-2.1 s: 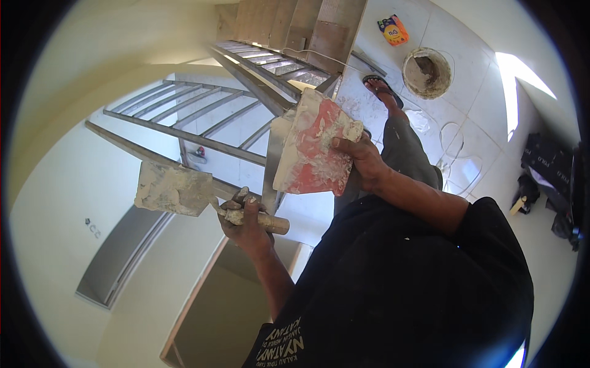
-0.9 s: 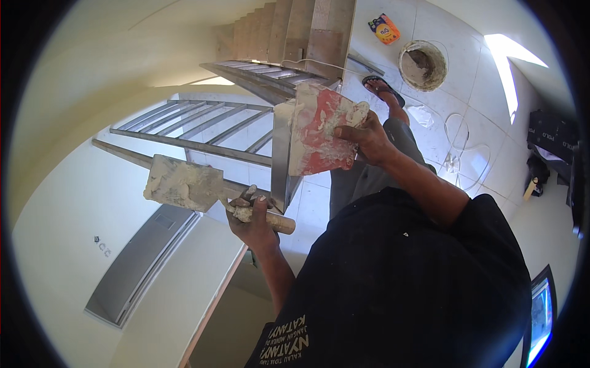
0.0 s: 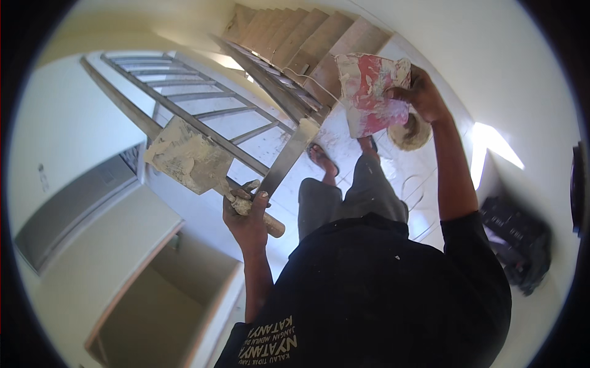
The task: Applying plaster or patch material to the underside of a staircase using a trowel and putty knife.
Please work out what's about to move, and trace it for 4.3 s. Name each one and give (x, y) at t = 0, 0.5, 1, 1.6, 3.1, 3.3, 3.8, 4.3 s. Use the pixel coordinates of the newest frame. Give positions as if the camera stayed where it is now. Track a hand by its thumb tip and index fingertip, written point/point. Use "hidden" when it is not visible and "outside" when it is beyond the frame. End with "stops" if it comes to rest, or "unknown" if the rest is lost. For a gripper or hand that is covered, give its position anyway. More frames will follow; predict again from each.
metal trowel with wooden handle: (195, 162) (208, 213) (209, 221) (209, 220) (193, 215) (194, 216) (195, 215) (197, 222)
red plastic putty scraper: (372, 92) (304, 86) (314, 99) (312, 105) (344, 114) (342, 110) (312, 86) (315, 92)
left hand: (264, 194)/(246, 191) (280, 210)/(266, 217) (281, 206)/(269, 216) (283, 207)/(269, 218) (271, 211)/(251, 215) (271, 212)/(254, 219) (273, 208)/(261, 221) (275, 212)/(262, 223)
right hand: (386, 93)/(385, 74) (291, 79)/(270, 69) (298, 94)/(288, 91) (292, 104)/(287, 101) (341, 96)/(342, 98) (340, 95)/(339, 92) (293, 75)/(284, 74) (295, 87)/(282, 75)

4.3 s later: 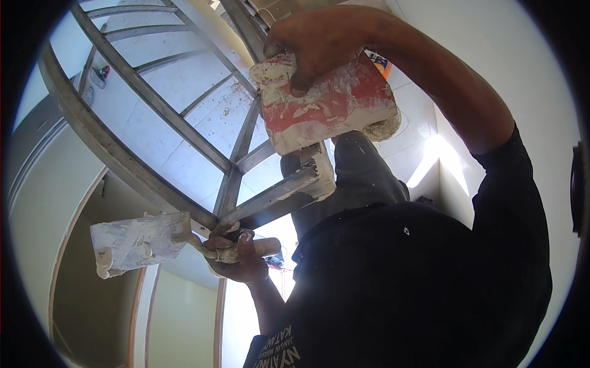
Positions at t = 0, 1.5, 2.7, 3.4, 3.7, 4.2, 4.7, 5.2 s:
metal trowel with wooden handle: (151, 242) (141, 257) (146, 276) (146, 278) (146, 273) (143, 270) (139, 264) (131, 249)
red plastic putty scraper: (323, 103) (220, 156) (184, 185) (189, 189) (193, 185) (190, 184) (189, 181) (193, 172)
left hand: (241, 232)/(224, 240) (209, 216)/(186, 209) (190, 245)/(170, 231) (191, 249)/(175, 235) (194, 246)/(175, 231) (189, 245)/(172, 229) (188, 240)/(169, 225) (185, 230)/(163, 215)
right hand: (301, 88)/(285, 56) (263, 147)/(248, 125) (306, 133)/(283, 98) (308, 155)/(297, 123) (304, 152)/(301, 111) (301, 153)/(302, 106) (303, 173)/(310, 138) (293, 187)/(283, 142)

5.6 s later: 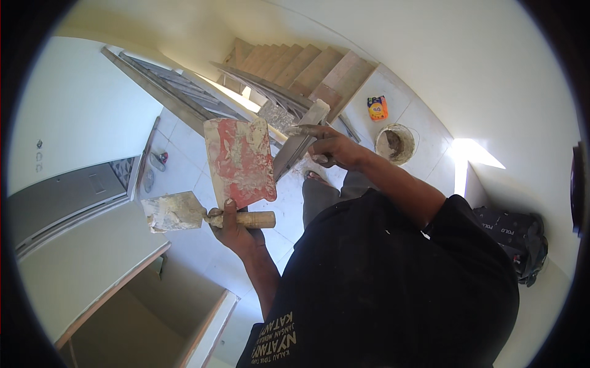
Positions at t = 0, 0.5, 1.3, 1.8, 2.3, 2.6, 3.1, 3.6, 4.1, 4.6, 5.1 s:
metal trowel with wooden handle: (181, 213) (199, 152) (230, 192) (330, 235) (336, 242) (338, 254) (392, 261) (402, 229) (399, 245) (412, 233) (458, 224)
red plastic putty scraper: (241, 161) (299, 208) (309, 231) (372, 229) (414, 214) (438, 171) (453, 142) (453, 129) (456, 138) (469, 167) (498, 205)
left hand: (230, 202)/(219, 205) (256, 206)/(236, 198) (278, 223)/(267, 217) (360, 247)/(348, 223) (372, 243)/(365, 242) (361, 253)/(359, 256) (407, 253)/(407, 256) (420, 225)/(421, 231) (414, 237)/(413, 241) (423, 245)/(426, 243) (454, 252)/(454, 253)
right hand: (309, 152)/(298, 133) (347, 149)/(312, 115) (307, 220)/(298, 211) (393, 248)/(391, 238) (420, 224)/(412, 214) (441, 181)/(436, 172) (458, 148)/(454, 145) (458, 134)/(453, 133) (460, 144)/(458, 137) (479, 170)/(470, 156) (499, 204)/(499, 202)

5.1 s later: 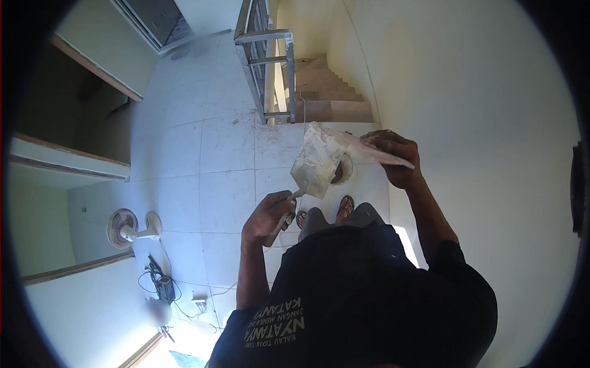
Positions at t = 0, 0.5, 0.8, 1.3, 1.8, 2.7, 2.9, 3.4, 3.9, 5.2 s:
metal trowel with wooden handle: (315, 165) (317, 167) (319, 168) (318, 158) (297, 148) (290, 125) (302, 129) (299, 131) (275, 116) (271, 59)
red plastic putty scraper: (369, 150) (388, 121) (380, 127) (388, 149) (371, 168) (360, 151) (354, 151) (352, 144) (357, 105) (321, 63)
left hand: (291, 202)/(292, 209) (295, 205)/(296, 213) (298, 198)/(300, 209) (292, 188)/(293, 204) (279, 184)/(281, 199) (303, 171)/(295, 168) (313, 175)/(298, 164) (302, 166)/(292, 162) (321, 143)/(312, 145) (321, 76)/(308, 76)
right hand: (372, 154)/(371, 139) (395, 140)/(395, 133) (394, 141)/(393, 120) (401, 154)/(396, 134) (385, 175)/(379, 159) (372, 159)/(371, 150) (373, 152)/(367, 139) (372, 145)/(361, 128) (369, 112)/(365, 103) (333, 63)/(323, 65)

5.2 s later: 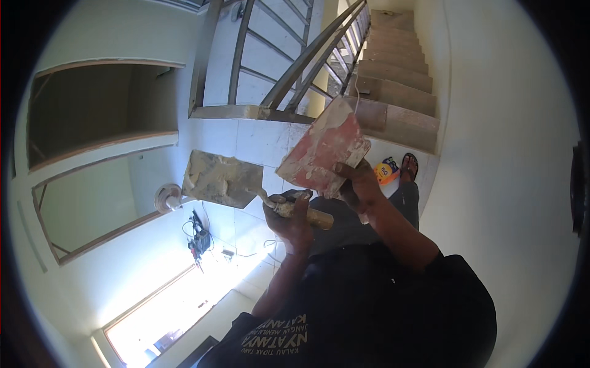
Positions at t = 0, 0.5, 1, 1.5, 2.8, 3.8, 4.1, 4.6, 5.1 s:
metal trowel with wooden handle: (230, 180) (251, 213) (270, 229) (274, 223) (272, 220) (266, 213) (251, 172) (270, 164) (268, 139)
red plastic putty scraper: (325, 150) (296, 95) (297, 95) (290, 96) (287, 100) (288, 100) (294, 97) stops
left hand: (305, 196)/(285, 197) (291, 227)/(281, 231) (298, 244)/(290, 247) (301, 243)/(292, 244) (299, 241)/(290, 241) (287, 230)/(288, 235) (273, 184)/(285, 186) (296, 165)/(294, 161) (282, 142)/(293, 141)
right hand: (339, 160)/(334, 144) (305, 105)/(298, 87) (305, 103)/(296, 87) (299, 105)/(291, 91) (297, 108)/(288, 94) (299, 107)/(289, 93) (302, 105)/(293, 91) stops

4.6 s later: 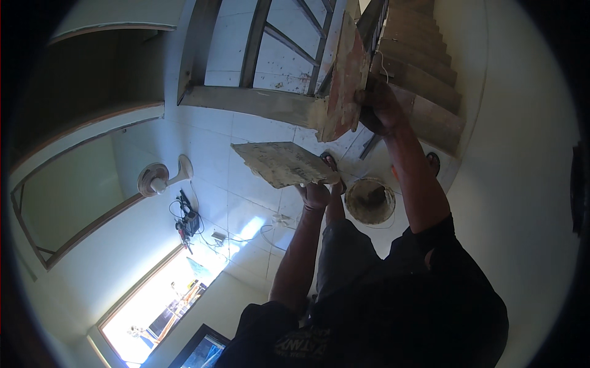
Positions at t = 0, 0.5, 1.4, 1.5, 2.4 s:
metal trowel with wooden handle: (288, 166) (288, 132) (283, 134) stops
red plastic putty scraper: (346, 79) (344, 79) (340, 82) (339, 83) (370, 91)
left hand: (323, 171)/(319, 163) (311, 141)/(322, 138) (311, 136)/(320, 133) (314, 137)/(319, 135) (302, 131)/(306, 123)
right hand: (358, 97)/(340, 71) (361, 94)/(341, 71) (352, 96)/(336, 77) (352, 98)/(338, 78) (384, 110)/(370, 83)

